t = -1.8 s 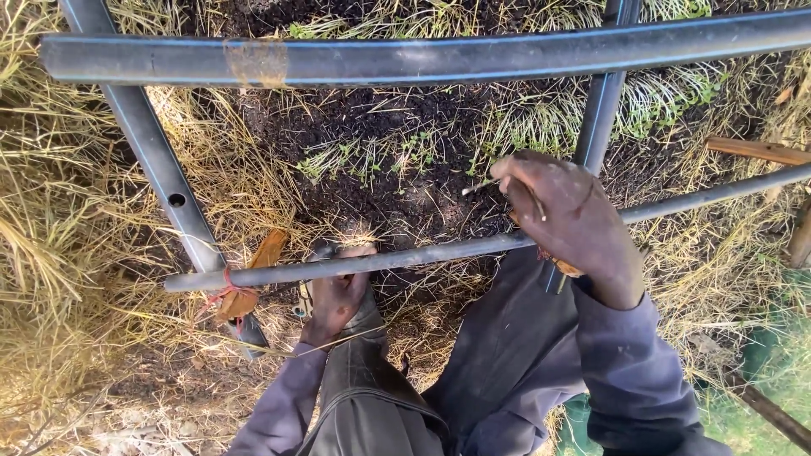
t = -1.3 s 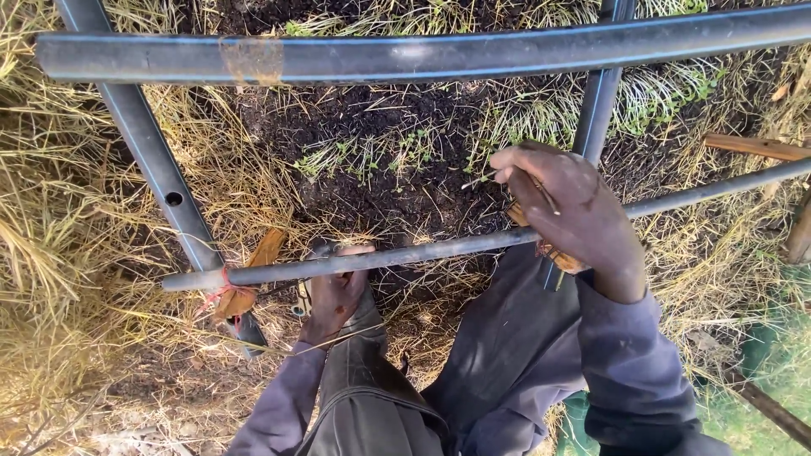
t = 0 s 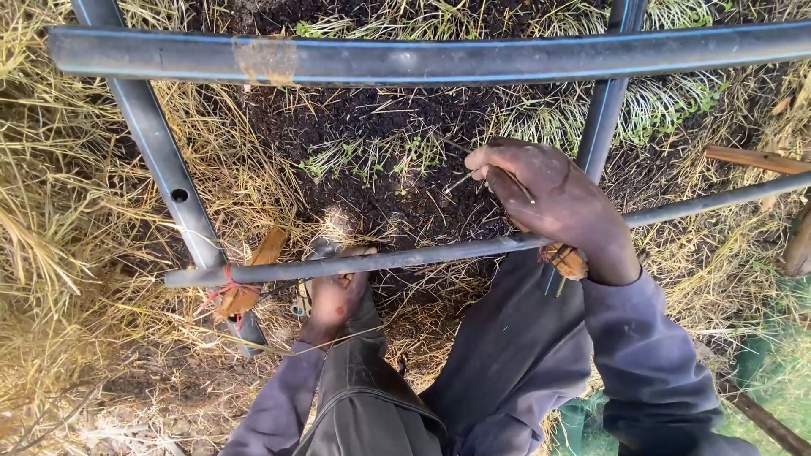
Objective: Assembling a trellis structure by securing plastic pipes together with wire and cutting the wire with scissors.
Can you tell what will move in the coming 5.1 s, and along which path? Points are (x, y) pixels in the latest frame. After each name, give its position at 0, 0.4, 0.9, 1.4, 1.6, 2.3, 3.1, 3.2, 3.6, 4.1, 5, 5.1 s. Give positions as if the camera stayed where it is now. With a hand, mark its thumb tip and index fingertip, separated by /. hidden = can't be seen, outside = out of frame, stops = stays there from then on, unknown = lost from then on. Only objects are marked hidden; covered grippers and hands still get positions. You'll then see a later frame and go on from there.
thin bent twig: (488, 167) (500, 182) (490, 161) (499, 210) (501, 171) (460, 190) (461, 351) (454, 344) (446, 313) (439, 301) stops
left hand: (342, 280)/(363, 249) (348, 284)/(358, 251) (360, 281)/(359, 253) (368, 265)/(369, 251) (358, 276)/(358, 252) (369, 287)/(370, 291) (328, 209)/(349, 175) (352, 169)/(385, 152) (368, 155)/(392, 157) (348, 171)/(372, 175) (352, 166)/(377, 160) (360, 194)/(373, 196)
right hand: (487, 177)/(471, 168) (501, 196)/(476, 203) (488, 166)/(464, 174) (511, 234)/(486, 218) (490, 185)/(466, 188) (455, 197)/(441, 202) (431, 358)/(428, 353) (424, 354)/(413, 347) (423, 345)/(418, 339) (417, 327)/(411, 317) (423, 314)/(415, 311) (422, 314)/(416, 311)

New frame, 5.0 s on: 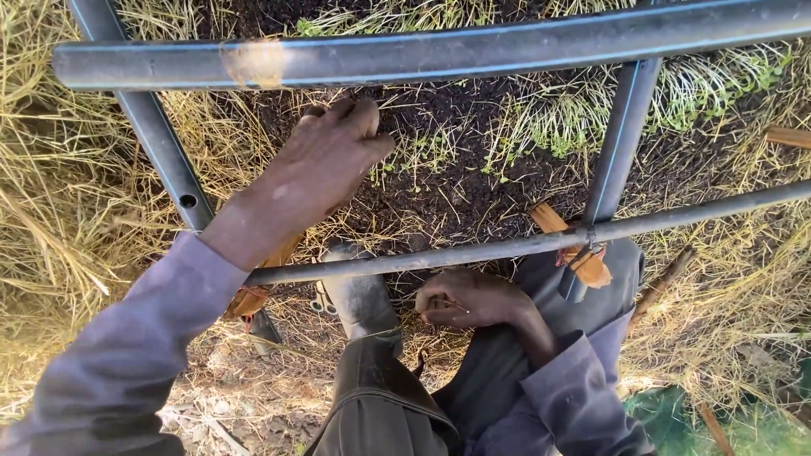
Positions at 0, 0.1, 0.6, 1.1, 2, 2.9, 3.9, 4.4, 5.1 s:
thin bent twig: (446, 301) (444, 301) (446, 299) (446, 298) (446, 296) hidden hidden (474, 366) (587, 195)
left hand: (352, 169)/(377, 161) (359, 198)/(373, 199) (346, 129)/(394, 124) (360, 118)/(398, 125) (390, 97)/(386, 104) (309, 408)/(318, 388) (343, 297)/(353, 288) (340, 272)/(334, 257) (332, 258)/(329, 291)
right hand: (428, 319)/(423, 314) (427, 319)/(424, 315) (427, 320)/(422, 314) (427, 317)/(423, 312) (429, 315)/(426, 310) (455, 284)/(450, 283) (446, 297)/(439, 285) (468, 380)/(446, 354) (563, 195)/(555, 156)

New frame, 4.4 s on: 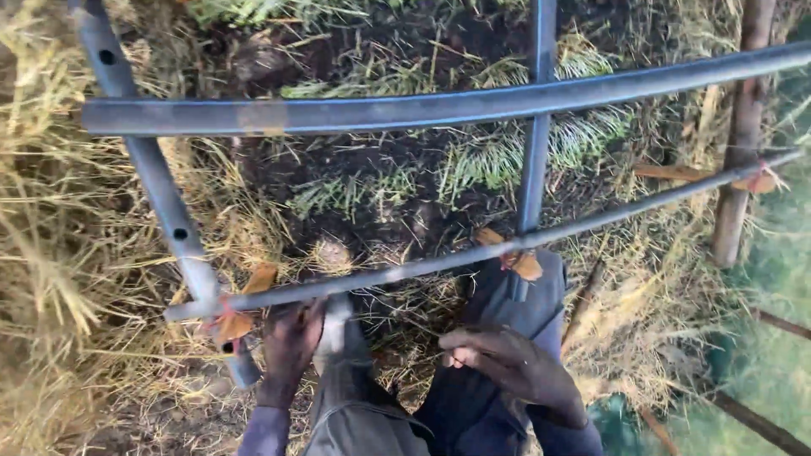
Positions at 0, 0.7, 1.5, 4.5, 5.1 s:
thin bent twig: (466, 347) (532, 200) (495, 164) hidden (544, 173)
left hand: (325, 302)/(319, 287) (316, 290)/(314, 321) (317, 298)/(309, 327) (403, 329)/(402, 327) (409, 266)/(413, 235)
right hand: (463, 359)/(442, 342) (516, 201)/(506, 175) (484, 161)/(472, 147) (533, 179)/(511, 170) (540, 155)/(509, 170)

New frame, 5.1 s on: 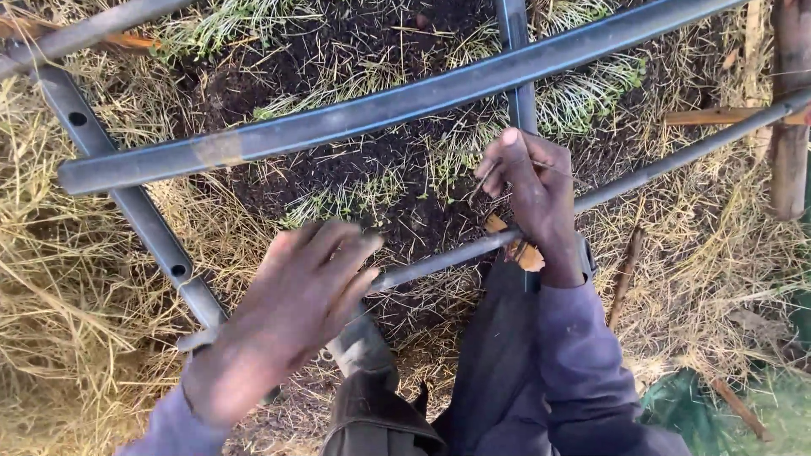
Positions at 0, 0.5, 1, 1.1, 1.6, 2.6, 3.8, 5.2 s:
thin bent twig: (517, 160) (521, 164) (525, 161) (525, 162) (510, 168) (467, 176) (493, 166) (496, 163)
small piece of dry straw: hidden hidden (419, 218) (400, 236) (406, 354) hidden hidden hidden
left hand: (377, 283)/(379, 250) (405, 169)/(436, 137) (389, 213)/(397, 217) (378, 240)/(381, 246) (400, 359)/(394, 374) (365, 341)/(360, 329) (362, 320)/(352, 338) (369, 314)/(356, 335)
right hand: (507, 141)/(480, 161) (514, 134)/(487, 163) (517, 135)/(491, 162) (514, 137)/(491, 158) (483, 143)/(472, 173) (454, 173)/(437, 175) (480, 166)/(467, 156) (488, 159)/(465, 159)

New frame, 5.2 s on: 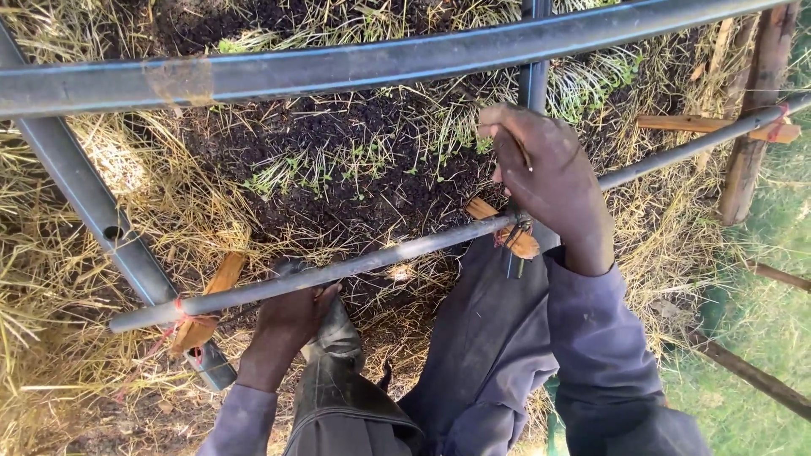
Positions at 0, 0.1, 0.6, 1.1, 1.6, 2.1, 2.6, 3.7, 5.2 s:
thin bent twig: (513, 137) (516, 130) (515, 130) (495, 130) (491, 135) (515, 155) (545, 173) (511, 177) (493, 213)
left hand: (343, 289)/(326, 310) (343, 290)/(325, 309) (344, 284)/(328, 303) (348, 303)/(326, 304) (371, 360)/(374, 361) (364, 132)/(436, 92) (362, 105)/(419, 100) (392, 347)/(396, 316) (400, 206)/(398, 201)
right hand: (505, 132)/(480, 129) (512, 125)/(488, 118) (512, 126)/(488, 121) (483, 127)/(466, 122) (473, 136)/(458, 122) (500, 164)/(482, 146) (535, 177)/(519, 162) (502, 184)/(482, 170) (495, 228)/(476, 221)

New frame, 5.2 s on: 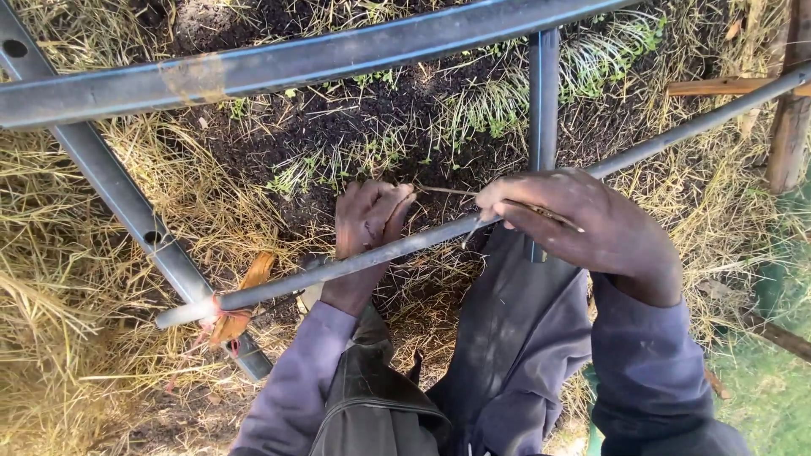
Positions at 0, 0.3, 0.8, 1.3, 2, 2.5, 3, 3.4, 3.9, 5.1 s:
thin bent twig: (501, 200) (529, 240) (489, 317) (499, 316) (491, 279) (462, 300) (443, 325) (406, 298) (420, 322) (389, 301)
left hand: (413, 200)/(411, 196) (413, 229)/(412, 225) (405, 208)/(403, 186) (411, 234)/(404, 243) (426, 260)/(412, 258) (423, 268)/(413, 256) (392, 265)/(381, 267) (379, 301)/(382, 276) (353, 268)/(324, 233) (372, 289)/(352, 254)
right hand: (504, 216)/(484, 210) (530, 259)/(500, 240) (498, 336)/(478, 307) (493, 326)/(476, 299) (479, 273)/(469, 257) (464, 305)/(448, 289) (446, 326)/(436, 315) (405, 293)/(384, 281) (426, 326)/(425, 334) (375, 308)/(373, 302)

